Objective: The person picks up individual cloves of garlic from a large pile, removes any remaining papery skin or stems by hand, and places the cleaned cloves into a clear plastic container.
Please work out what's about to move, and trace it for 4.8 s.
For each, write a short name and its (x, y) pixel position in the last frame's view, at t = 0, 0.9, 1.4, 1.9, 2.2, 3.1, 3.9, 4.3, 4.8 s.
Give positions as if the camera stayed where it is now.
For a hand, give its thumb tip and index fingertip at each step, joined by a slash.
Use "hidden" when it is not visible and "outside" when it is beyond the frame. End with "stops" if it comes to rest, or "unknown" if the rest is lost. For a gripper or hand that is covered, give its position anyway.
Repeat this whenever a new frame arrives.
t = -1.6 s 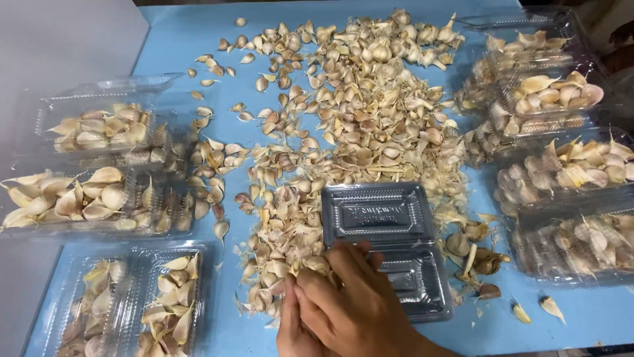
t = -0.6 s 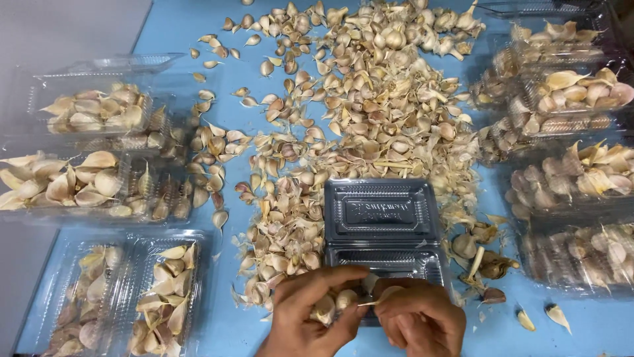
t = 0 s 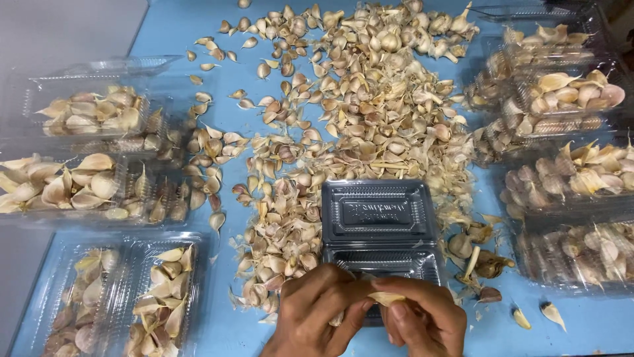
first handful of garlic cloves: (335, 317) (304, 295) (311, 302) (326, 305) (310, 296) (318, 289) hidden hidden hidden
slim yellowish garlic clove: (386, 297) (373, 266) (355, 268) stops
pale garlic clove: hidden (321, 289) (339, 277) (364, 294) (391, 271) (382, 275) hidden hidden hidden
papery garlic clove: hidden hidden hidden hidden hidden (329, 278) (344, 291) (347, 303) (346, 301)
left hand: (369, 296)/(373, 287) (343, 291)/(339, 278) (342, 286)/(349, 256) (360, 300)/(357, 280) (346, 292)/(322, 301) (347, 283)/(347, 259) (346, 296)/(354, 244) (355, 306)/(362, 256) (352, 303)/(360, 256)
right hand: (395, 302)/(373, 283) (380, 273)/(380, 268) (365, 275)/(363, 266) (367, 302)/(367, 275) (399, 281)/(395, 254) (389, 284)/(387, 264) (352, 300)/(349, 274) (358, 299)/(353, 294) (375, 294)/(371, 296)

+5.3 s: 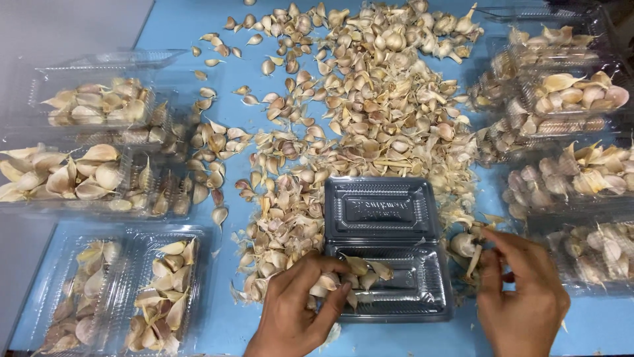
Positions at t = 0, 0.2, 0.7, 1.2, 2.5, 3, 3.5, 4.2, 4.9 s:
first handful of garlic cloves: (319, 289) (327, 293) (338, 299) (306, 289) (304, 294) hidden hidden hidden hidden
papery garlic clove: (330, 282) (339, 284) (360, 287) (387, 289) hidden hidden hidden hidden hidden
plump white garlic clove: hidden hidden hidden hidden (326, 276) (353, 285) (369, 277) (380, 286) (365, 299)
left hand: (345, 284)/(347, 270) (355, 289)/(357, 264) (362, 303)/(357, 247) (335, 275)/(329, 287) (346, 282)/(338, 263) (364, 297)/(357, 272) (358, 286)/(355, 265) (354, 284)/(359, 268) (342, 281)/(356, 249)
right hand: (492, 250)/(487, 230) (439, 268)/(438, 240) (368, 292)/(366, 276) (391, 295)/(389, 284) (361, 302)/(353, 289) (372, 283)/(371, 276) (380, 291)/(382, 271) (396, 289)/(395, 276) (380, 294)/(376, 277)

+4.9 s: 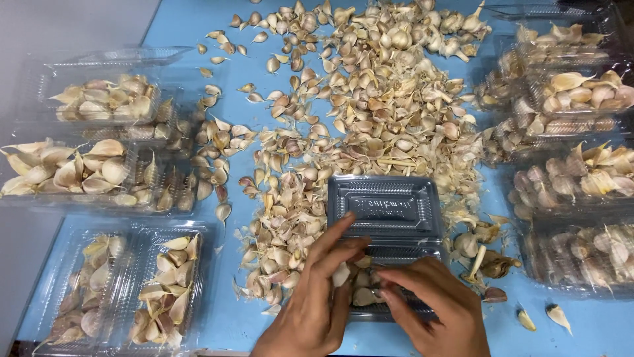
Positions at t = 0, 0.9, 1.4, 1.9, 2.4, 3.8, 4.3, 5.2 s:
cream garlic clove: (340, 275) (372, 293) (375, 292) (365, 282) (378, 276) (398, 274) stops
second handful of garlic cloves: hidden hidden hidden hidden hidden hidden (322, 86) (305, 98)
left hand: (344, 278)/(358, 246) (370, 297)/(376, 279) (374, 298)/(383, 275) (369, 291)/(366, 270) (367, 283)/(375, 261) (387, 298)/(385, 270) (390, 289)/(390, 267) (382, 277)/(387, 267)
right hand: (382, 292)/(378, 275) (380, 295)/(380, 286) (391, 289)/(387, 286) (418, 290)/(419, 289) (452, 258)/(447, 244) (397, 146)/(394, 115) (297, 86)/(310, 61) (284, 109)/(290, 86)

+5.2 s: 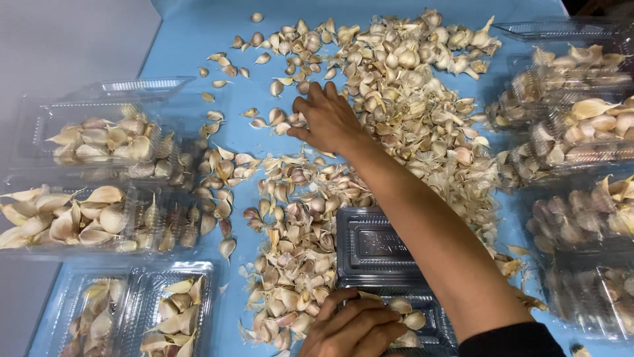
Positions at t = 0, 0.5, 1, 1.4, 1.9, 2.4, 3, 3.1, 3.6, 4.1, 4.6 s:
second handful of garlic cloves: (312, 121) (311, 118) (325, 87) (351, 215) (328, 323) (338, 310) (339, 325) (342, 329) (331, 325) (327, 327) (323, 326)
pinkish garlic clove: hidden hidden hidden hidden hidden (428, 274) (391, 300) (387, 310) (384, 323) (383, 328) (377, 326)
left hand: (404, 339)/(408, 322) (402, 344)/(408, 324) (389, 336)/(389, 312) (298, 288)/(323, 243) (313, 294)/(332, 276) (313, 284)/(346, 274) (366, 318)/(364, 303) (368, 321)/(368, 301) (371, 334)/(377, 306) (371, 339)/(376, 310) (366, 338)/(370, 306)
right hand: (290, 133)/(296, 109) (306, 127)/(304, 107) (317, 92)/(323, 85) (324, 208)/(328, 209) (323, 314)/(315, 308) (379, 273)/(378, 244) (394, 314)/(376, 283) (391, 319)/(382, 289) (396, 330)/(397, 319) (407, 328)/(409, 323) (430, 328)/(426, 320)

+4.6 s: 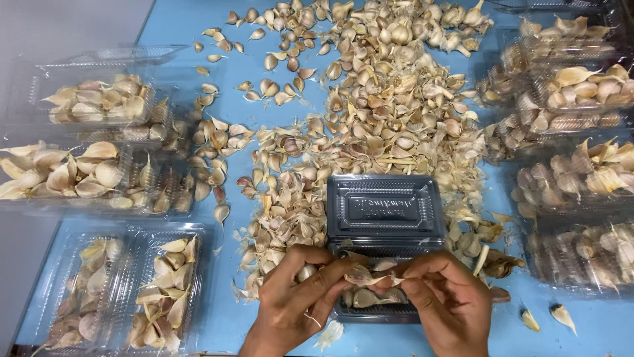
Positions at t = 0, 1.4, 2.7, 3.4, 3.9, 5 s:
second handful of garlic cloves: (306, 273) (306, 268) hidden (327, 296) hidden hidden
pinkish garlic clove: (359, 276) (351, 271) (373, 279) (366, 282) (373, 287) (377, 291)
left hand: (347, 283)/(351, 255) (346, 275)/(356, 255) (364, 287)/(372, 265) (357, 285)/(364, 265) (362, 291)/(368, 268) (367, 292)/(370, 264)
right hand: (409, 278)/(406, 273) (417, 266)/(414, 255) (386, 284)/(387, 271) (480, 244)/(470, 234) (390, 287)/(384, 278) (382, 291)/(383, 280)

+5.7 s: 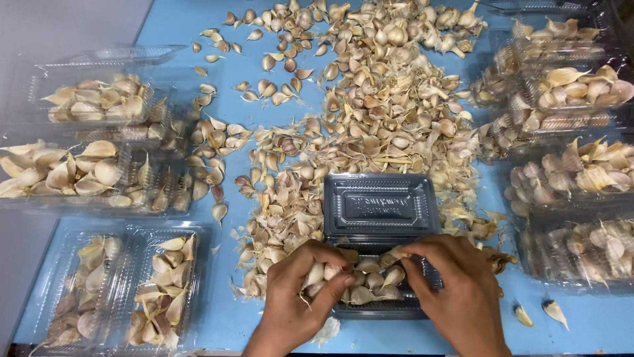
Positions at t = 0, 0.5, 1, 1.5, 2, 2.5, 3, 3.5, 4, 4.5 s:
second handful of garlic cloves: (320, 277) (322, 277) (325, 281) (321, 279) (316, 279) (312, 278) (307, 277) (307, 278) (327, 285) hidden
plump tan garlic clove: hidden hidden (350, 282) (359, 272) (375, 275) (385, 274) (409, 272) (409, 272) (406, 273) hidden
loose-skinned garlic clove: hidden hidden hidden hidden hidden hidden hidden hidden (352, 299) (386, 286)
left hand: (351, 273)/(343, 265) (349, 269)/(350, 265) (349, 272)/(360, 269) (339, 268)/(355, 254) (354, 287)/(365, 265) (359, 289)/(366, 281) (334, 268)/(334, 275) (334, 265)/(333, 273) (348, 270)/(354, 280) (371, 299)/(374, 274)
right hand: (403, 258)/(403, 250) (399, 265)/(395, 254) (358, 298)/(362, 262) (374, 280)/(377, 270) (393, 276)/(397, 272) (408, 271)/(407, 276) (426, 272)/(432, 275) (420, 281)/(428, 277) (350, 311)/(358, 296) (406, 287)/(407, 275)

